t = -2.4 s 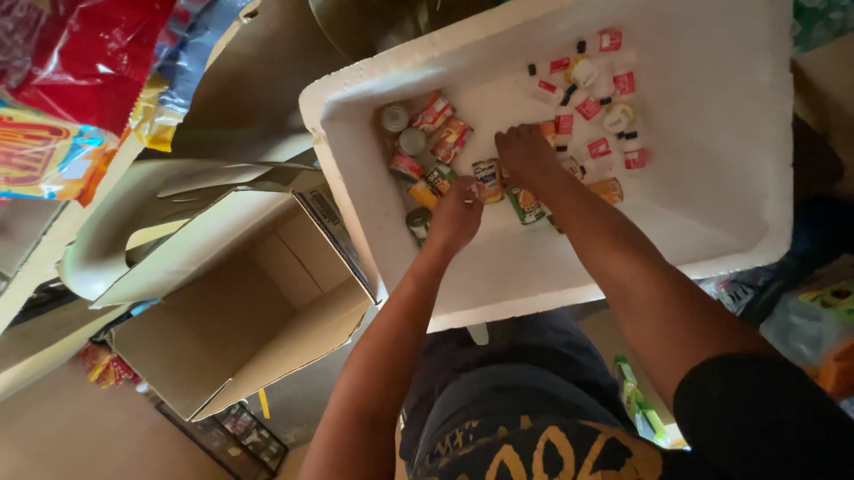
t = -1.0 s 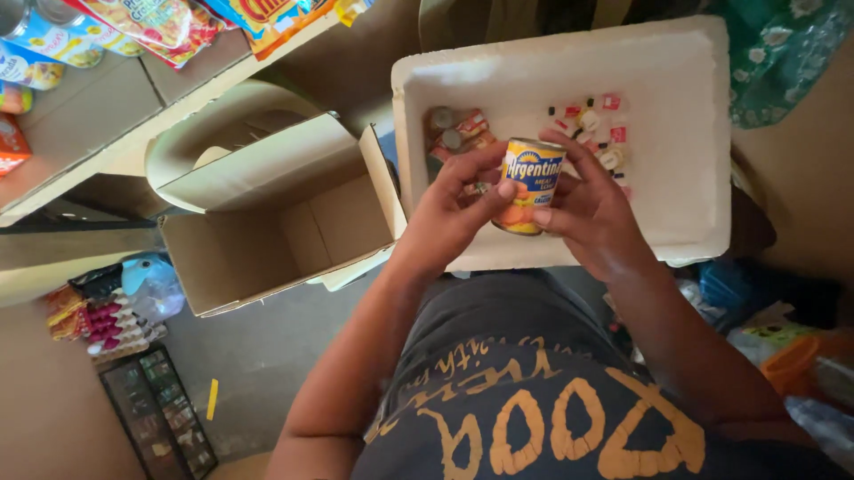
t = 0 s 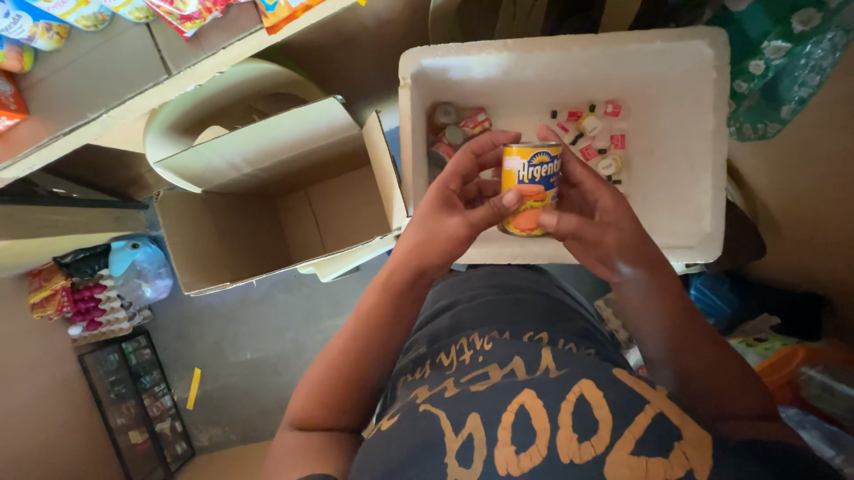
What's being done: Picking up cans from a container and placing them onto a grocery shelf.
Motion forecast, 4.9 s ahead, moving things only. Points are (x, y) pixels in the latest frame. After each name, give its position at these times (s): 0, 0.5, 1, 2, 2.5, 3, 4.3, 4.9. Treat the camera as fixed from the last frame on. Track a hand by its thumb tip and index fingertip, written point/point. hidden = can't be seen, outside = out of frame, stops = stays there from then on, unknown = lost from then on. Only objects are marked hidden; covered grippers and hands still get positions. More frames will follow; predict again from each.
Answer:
yellow Argentina meat loaf can: (530, 189) (533, 189) (533, 187) (504, 188) (495, 191) (471, 189) (104, 81) (65, 47)
left hand: (520, 196)/(517, 137) (520, 198)/(520, 136) (514, 206)/(516, 131) (488, 205)/(486, 131) (473, 208)/(473, 131) (442, 201)/(438, 133) (64, 113)/(41, 85) (88, 91)/(53, 70)
right hand: (545, 213)/(539, 133) (542, 224)/(549, 129) (558, 207)/(546, 130) (526, 226)/(508, 125) (508, 235)/(505, 124) (501, 194)/(482, 128) (118, 121)/(112, 56) (77, 82)/(65, 31)

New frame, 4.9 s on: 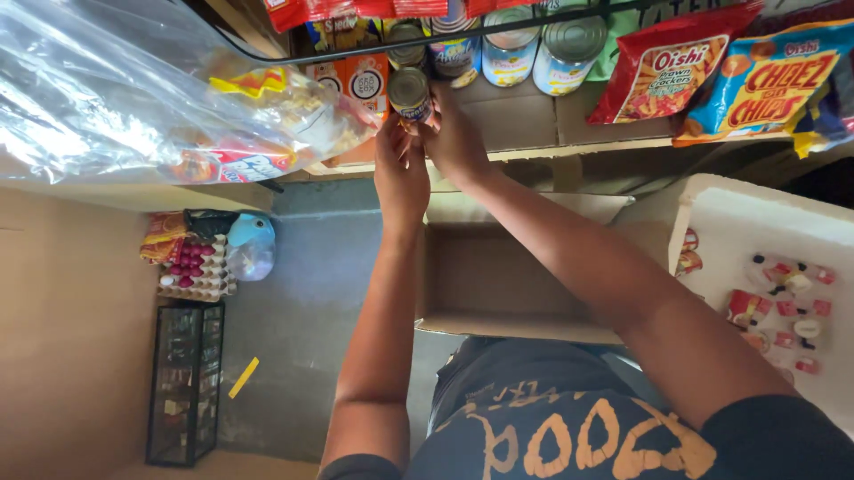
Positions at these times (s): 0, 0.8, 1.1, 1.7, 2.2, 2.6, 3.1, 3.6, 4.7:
yellow Argentina meat loaf can: (411, 97) (387, 90) stops
yellow Argentina meat loaf can: hidden hidden (699, 277) (699, 277) (658, 274) (728, 246) (774, 277) (806, 308) (821, 322)
left hand: (415, 134)/(397, 112) (435, 141)/(422, 113) (571, 193)/(577, 172) (672, 285)/(673, 271) (665, 279)/(663, 267) (682, 261)/(670, 252) (786, 275)/(769, 253) (810, 310)/(794, 277) (829, 335)/(804, 293)
right hand: (406, 124)/(419, 87) (439, 131)/(446, 95) (563, 191)/(568, 171) (697, 297)/(705, 287) (655, 285)/(665, 256) (712, 278)/(749, 235) (734, 314)/(826, 245) (761, 338)/outside (782, 350)/outside

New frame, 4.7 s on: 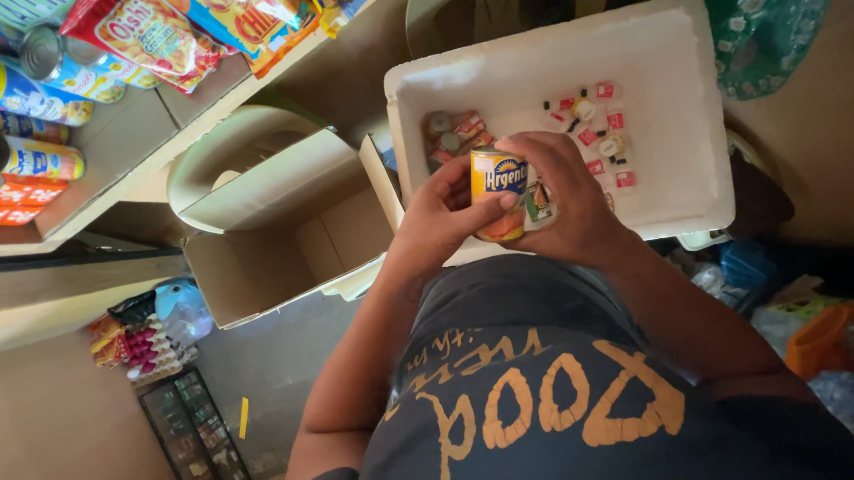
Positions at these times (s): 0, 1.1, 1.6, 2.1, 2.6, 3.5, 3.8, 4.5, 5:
yellow Argentina meat loaf can: (498, 195) (497, 197) (509, 187) (509, 182) (511, 174) stops
left hand: (508, 203)/(500, 166) (517, 213)/(491, 175) (501, 217)/(501, 159) (503, 220)/(495, 156) (486, 212)/(484, 151) (485, 216)/(467, 148) (483, 216)/(467, 148) (470, 206)/(467, 144) (493, 213)/(472, 142)
right hand: (496, 231)/(507, 147) (494, 232)/(510, 150) (496, 235)/(525, 138) (494, 232)/(530, 121) (491, 225)/(529, 122) (494, 226)/(519, 118) (494, 227)/(519, 121) (498, 231)/(528, 124) (497, 226)/(521, 129)

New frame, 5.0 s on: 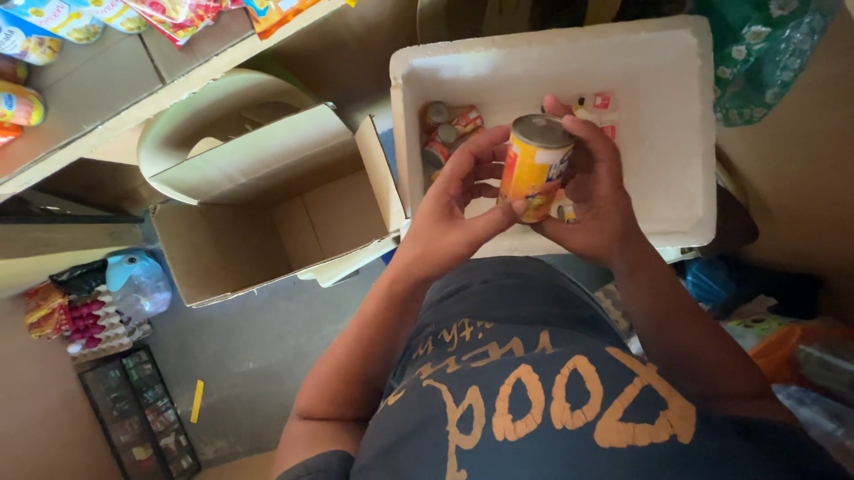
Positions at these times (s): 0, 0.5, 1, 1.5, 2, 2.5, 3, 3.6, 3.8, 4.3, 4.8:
yellow Argentina meat loaf can: (535, 168) (500, 178) (417, 154) (208, 82) (154, 46) (133, 37) (88, 64) stops
yellow Argentina meat loaf can: hidden hidden hidden hidden hidden hidden (620, 206) (620, 206) (620, 206) (621, 204) (595, 154)
left hand: (523, 206)/(511, 132) (490, 194)/(486, 141) (381, 200)/(361, 136) (172, 140)/(110, 90) (125, 95)/(54, 54) (148, 106)/(86, 64) (275, 157)/(260, 129) (523, 177)/(525, 163) (556, 172)/(554, 160) (559, 179)/(554, 167) (556, 167)/(548, 145)
right hand: (518, 221)/(566, 125) (494, 231)/(517, 120) (416, 209)/(410, 139) (180, 147)/(162, 73) (133, 84)/(115, 34) (116, 76)/(109, 29) (305, 144)/(305, 103) (522, 201)/(526, 187) (556, 191)/(564, 178) (592, 206)/(625, 190) (584, 157)/(583, 158)

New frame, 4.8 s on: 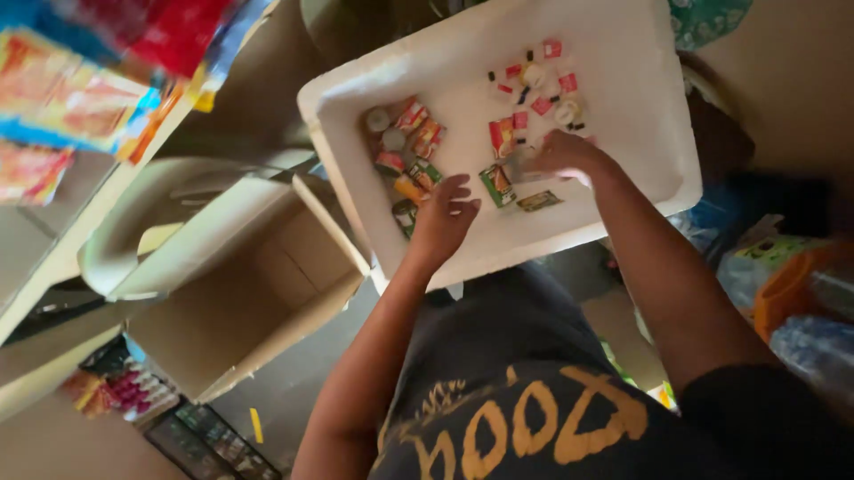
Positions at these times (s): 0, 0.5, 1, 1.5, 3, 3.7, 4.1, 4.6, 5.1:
yellow Argentina meat loaf can: (526, 163) (392, 243) (326, 341) (360, 393) (385, 432) (370, 433) (370, 442) (366, 448) (373, 446)
left hand: (477, 205)/(464, 179) (421, 270)/(382, 207) (373, 356)/(354, 277) (409, 405)/(379, 318) (384, 425)/(367, 336) (384, 436)/(345, 354) (380, 443)/(342, 365) (382, 445)/(342, 364) (373, 439)/(338, 367)
right hand: (514, 170)/(518, 162) (445, 202)/(407, 219) (387, 365)/(377, 254) (406, 374)/(363, 353) (400, 395)/(411, 350) (405, 394)/(402, 326) (408, 400)/(403, 324) (406, 407)/(392, 324) (417, 413)/(398, 300)

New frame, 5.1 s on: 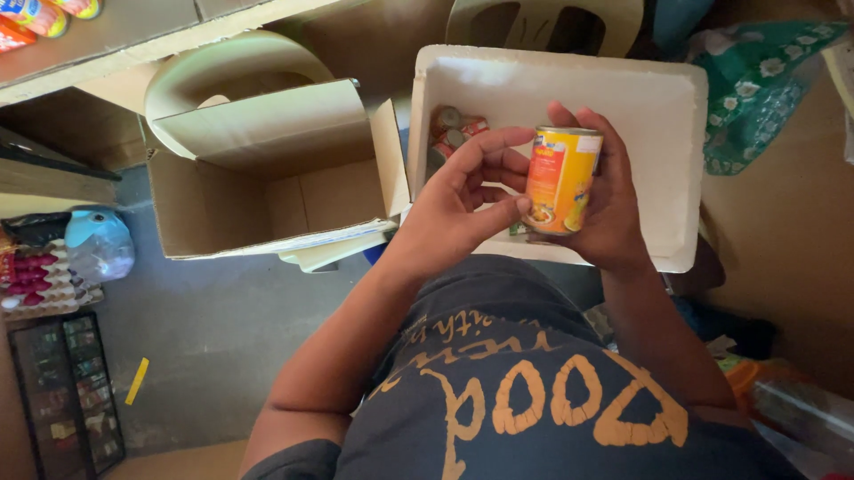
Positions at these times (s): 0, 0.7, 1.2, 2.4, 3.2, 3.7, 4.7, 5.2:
yellow Argentina meat loaf can: (562, 181) (497, 184) (407, 152) outside outside stops
orange-labelled can: hidden hidden hidden hidden hidden (599, 200) (565, 209) (557, 213)
left hand: (526, 209)/(532, 138) (508, 203)/(501, 140) (419, 195)/(386, 101) (250, 58)/(208, 8) (284, 79)/(244, 25) (475, 169)/(480, 137) (533, 205)/(538, 184) (528, 209)/(530, 190)
right hand: (528, 239)/(584, 122) (481, 243)/(523, 121) (428, 188)/(427, 136) (234, 32)/outside (262, 40)/outside (506, 172)/(514, 158) (546, 203)/(557, 192) (538, 210)/(549, 194)

